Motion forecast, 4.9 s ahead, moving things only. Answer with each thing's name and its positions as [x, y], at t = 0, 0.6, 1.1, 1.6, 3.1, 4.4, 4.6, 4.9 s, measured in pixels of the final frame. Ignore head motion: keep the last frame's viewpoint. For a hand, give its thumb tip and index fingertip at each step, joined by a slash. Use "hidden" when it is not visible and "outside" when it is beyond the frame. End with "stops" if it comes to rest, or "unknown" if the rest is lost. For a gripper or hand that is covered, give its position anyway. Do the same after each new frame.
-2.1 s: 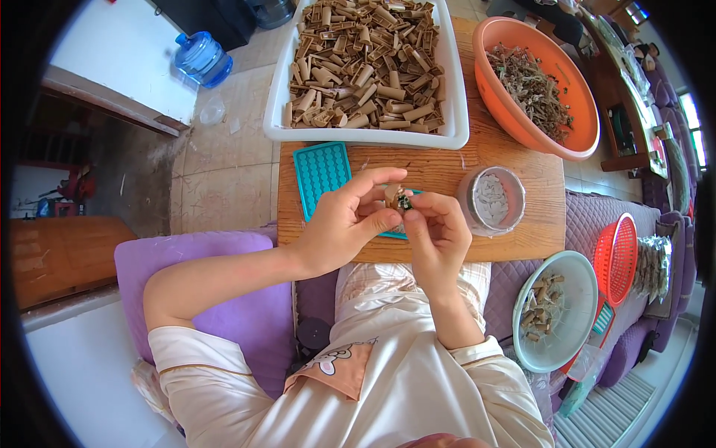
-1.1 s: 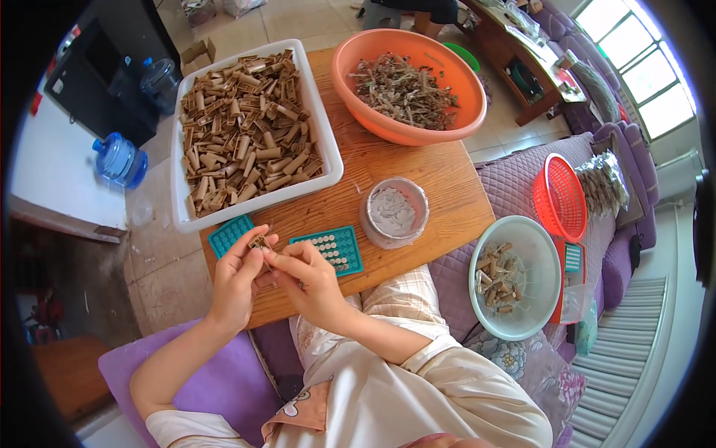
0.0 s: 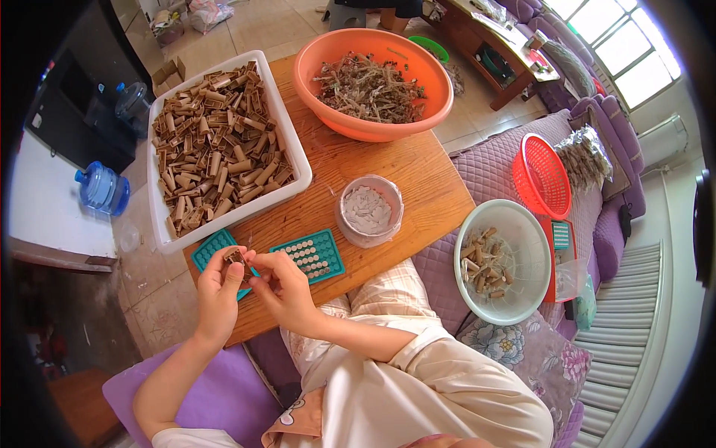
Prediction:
brown cork-shaped casing half with LED wire module: [235, 260] [235, 269] [242, 263] [235, 269] [279, 284] [289, 295] stops
small silver button battery: hidden hidden hidden hidden hidden [317, 281] [290, 296] hidden
left hand: [239, 262]/[243, 249] [232, 269]/[234, 252] [235, 260]/[237, 248] [227, 266]/[238, 253] [279, 283]/[283, 265] [292, 306]/[294, 285] [291, 304]/[294, 286] [287, 304]/[295, 292]
right hand: [254, 281]/[253, 263] [254, 280]/[250, 260] [263, 277]/[259, 250] [264, 282]/[259, 255] [331, 264]/[326, 256] [321, 283]/[320, 274] [300, 297]/[299, 291] [318, 259]/[317, 251]

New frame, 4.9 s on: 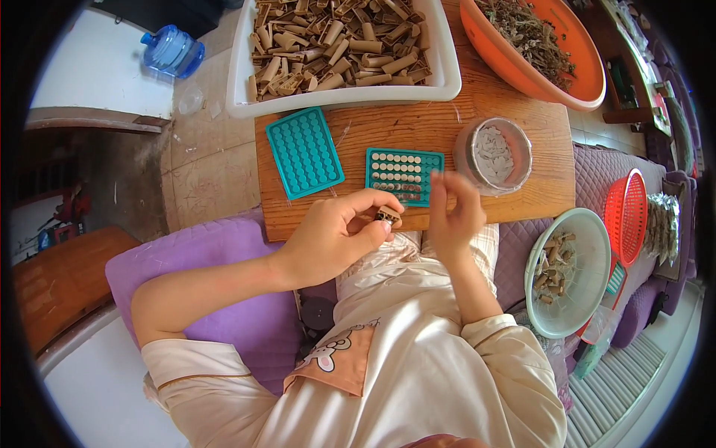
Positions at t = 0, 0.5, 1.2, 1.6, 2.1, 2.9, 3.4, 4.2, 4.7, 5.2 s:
brown cork-shaped casing half with LED wire module: [387, 216] [382, 208] [378, 203] [381, 197] [376, 199] [366, 196] [358, 177] [347, 142] [354, 147] [355, 161]
brown plastic casing cover half: hidden hidden hidden hidden hidden hidden [434, 82] [367, 143] [360, 156] [360, 167]
left hand: [384, 226]/[395, 213] [383, 218]/[393, 205] [381, 215]/[388, 197] [380, 206]/[388, 193] [380, 206]/[383, 193] [372, 206]/[382, 197] [353, 163]/[366, 152] [353, 156]/[353, 124] [364, 166]/[362, 136] [368, 182]/[364, 156]
right hand: [430, 184]/[435, 175] [423, 163]/[420, 154] [391, 213]/[404, 196] [389, 204]/[398, 196] [389, 203]/[391, 186] [384, 7]/outside [449, 83]/[446, 75] [364, 167]/[367, 155] [342, 173]/[347, 157] [341, 200]/[344, 188]

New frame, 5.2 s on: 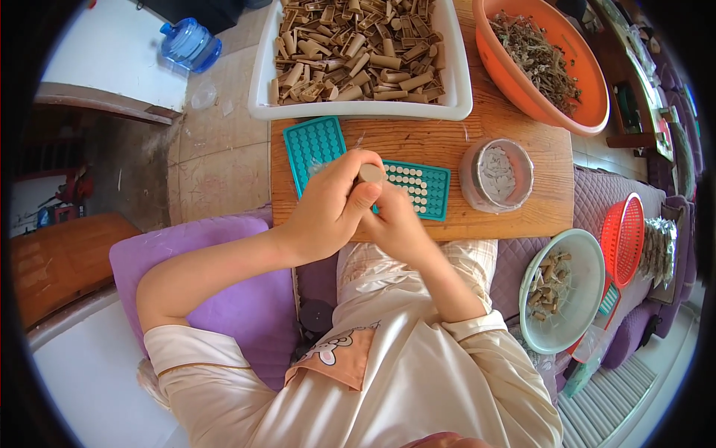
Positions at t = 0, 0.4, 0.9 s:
brown cork-shaped casing half with LED wire module: [368, 171] [383, 194] [384, 187]
brown plastic casing cover half: [373, 177] [386, 199] [385, 194]
left hand: [381, 191]/[377, 168] [387, 196]/[390, 193] [381, 199]/[393, 188]
right hand: [352, 207]/[355, 196] [498, 165]/[502, 160] [498, 161]/[500, 157]

